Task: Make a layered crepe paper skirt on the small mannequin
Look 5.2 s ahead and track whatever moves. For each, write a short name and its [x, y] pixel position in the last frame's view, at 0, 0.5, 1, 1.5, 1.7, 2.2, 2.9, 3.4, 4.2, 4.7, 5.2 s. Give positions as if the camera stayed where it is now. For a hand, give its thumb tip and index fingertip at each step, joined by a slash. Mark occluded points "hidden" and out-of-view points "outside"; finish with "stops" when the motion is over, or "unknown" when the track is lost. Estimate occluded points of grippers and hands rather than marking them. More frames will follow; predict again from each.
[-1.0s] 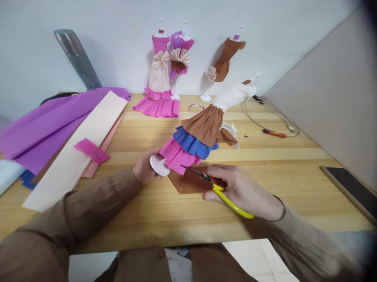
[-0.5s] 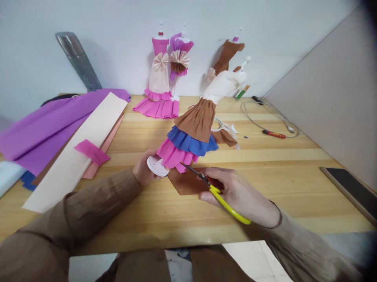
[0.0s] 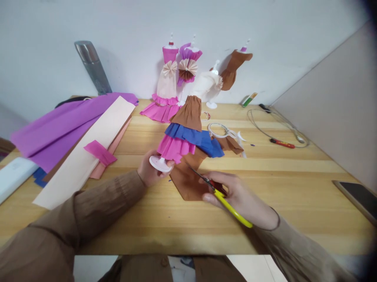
small mannequin with brown, blue and pink layered skirt: [188, 118] [174, 114] [161, 130] [173, 144] [173, 145] [175, 141] [176, 139] [174, 137] [172, 139] [172, 139] [168, 138]
scissors with yellow and red handles: [218, 193] [218, 169] [218, 162] [215, 170] [217, 168] [214, 159] [228, 154] [217, 159] [220, 162] [218, 164] [212, 159]
left hand: [165, 150]/[169, 159] [167, 148]/[172, 154] [163, 153]/[165, 160] [167, 164]/[167, 174] [166, 164]/[165, 175] [178, 166]/[173, 170] [177, 157]/[175, 166] [175, 157]/[175, 164] [185, 174]/[183, 173] [187, 161]/[181, 171] [177, 162]/[179, 170]
right hand: [198, 195]/[207, 191] [202, 171]/[199, 164] [202, 160]/[199, 155] [198, 169]/[196, 163] [198, 169]/[197, 163] [201, 166]/[198, 160] [229, 162]/[207, 162] [212, 168]/[219, 174] [218, 161]/[210, 175] [215, 167]/[208, 178] [206, 160]/[209, 173]

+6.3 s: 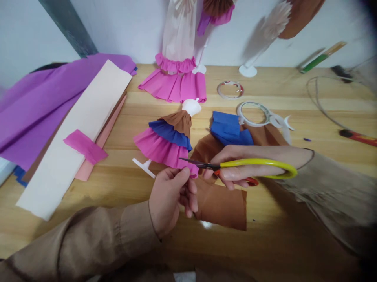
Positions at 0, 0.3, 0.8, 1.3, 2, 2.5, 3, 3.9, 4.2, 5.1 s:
scissors with yellow and red handles: [224, 166] [218, 165] [216, 164] [217, 164] [217, 165] [219, 167] [219, 168] [208, 166] [205, 164] [205, 167]
right hand: [220, 177]/[226, 185] [213, 177]/[221, 183] [209, 178]/[215, 185] unknown

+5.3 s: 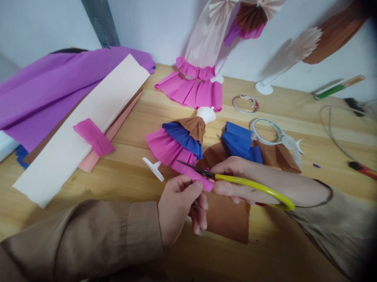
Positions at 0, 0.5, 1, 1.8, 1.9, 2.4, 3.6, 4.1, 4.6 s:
small mannequin with brown, blue and pink layered skirt: [184, 135] [184, 135] [183, 135] [182, 135] [182, 135] [182, 136] [192, 145] [194, 148] [196, 151]
scissors with yellow and red handles: [219, 177] [220, 178] [217, 177] [220, 178] [220, 178] [237, 184] [250, 205] [256, 209] [262, 213]
left hand: [212, 180]/[202, 196] [212, 182]/[202, 197] [214, 185]/[208, 196] [216, 192]/[208, 206] [215, 193]/[208, 206] [215, 194]/[205, 210] [175, 190]/[176, 195] [190, 190]/[183, 197] [181, 182]/[197, 176]
right hand: [207, 196]/[222, 198] [209, 197]/[221, 199] [205, 193]/[213, 198] [208, 197]/[217, 199] [208, 198]/[217, 199] [230, 200]/[238, 204] [241, 227]/[242, 215] unknown

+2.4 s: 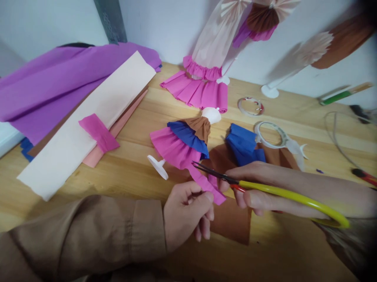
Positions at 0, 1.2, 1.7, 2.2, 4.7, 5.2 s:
small mannequin with brown, blue and pink layered skirt: [188, 135] [199, 145] [201, 148] [202, 150] [209, 151] [209, 150]
scissors with yellow and red handles: [244, 185] [255, 206] [261, 211] [267, 215] [262, 189] [265, 190]
left hand: [221, 194]/[210, 210] [181, 188]/[181, 194] [196, 189]/[189, 196] [186, 181]/[202, 175] [206, 183]/[207, 183] [205, 182]/[208, 182]
right hand: [239, 201]/[244, 205] [245, 227]/[245, 216] unknown

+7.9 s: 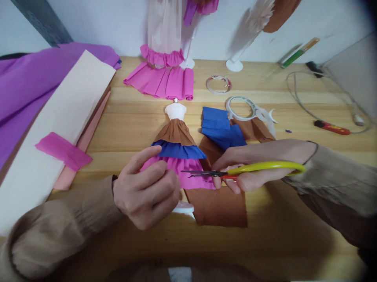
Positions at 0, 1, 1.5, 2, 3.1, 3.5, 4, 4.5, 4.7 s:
small mannequin with brown, blue and pink layered skirt: [177, 147] [176, 150] [176, 152] [176, 153] [169, 138] [182, 122] [188, 106] [194, 90] [185, 88]
scissors with yellow and red handles: [232, 172] [233, 176] [249, 185] [259, 202] [214, 239] [227, 243] [206, 214] [203, 201] [231, 203]
left hand: [175, 186]/[172, 189] [182, 196]/[178, 199] unknown
right hand: [230, 192]/[234, 187] [231, 196]/[232, 196] [246, 205]/[234, 192] [255, 231]/[243, 212] [205, 212]/[194, 212] [214, 214]/[200, 205] [208, 194]/[192, 189] [198, 192]/[182, 167] [226, 194]/[188, 166]

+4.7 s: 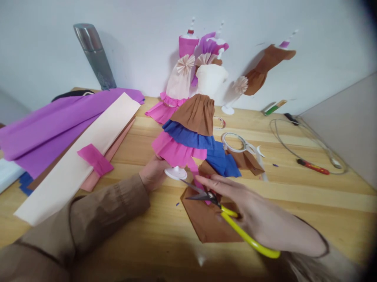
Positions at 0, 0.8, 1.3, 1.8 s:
small mannequin with brown, blue and pink layered skirt: [193, 124] [193, 131] [200, 137] [204, 140]
scissors with yellow and red handles: [224, 210] [242, 184] [234, 182] [233, 185]
left hand: [184, 163]/[183, 157] [187, 166]/[185, 165] [191, 171]/[192, 168] [196, 175]/[193, 171]
right hand: [222, 206]/[194, 177] [233, 196]/[215, 177] [233, 194]/[210, 179] [231, 204]/[211, 188]

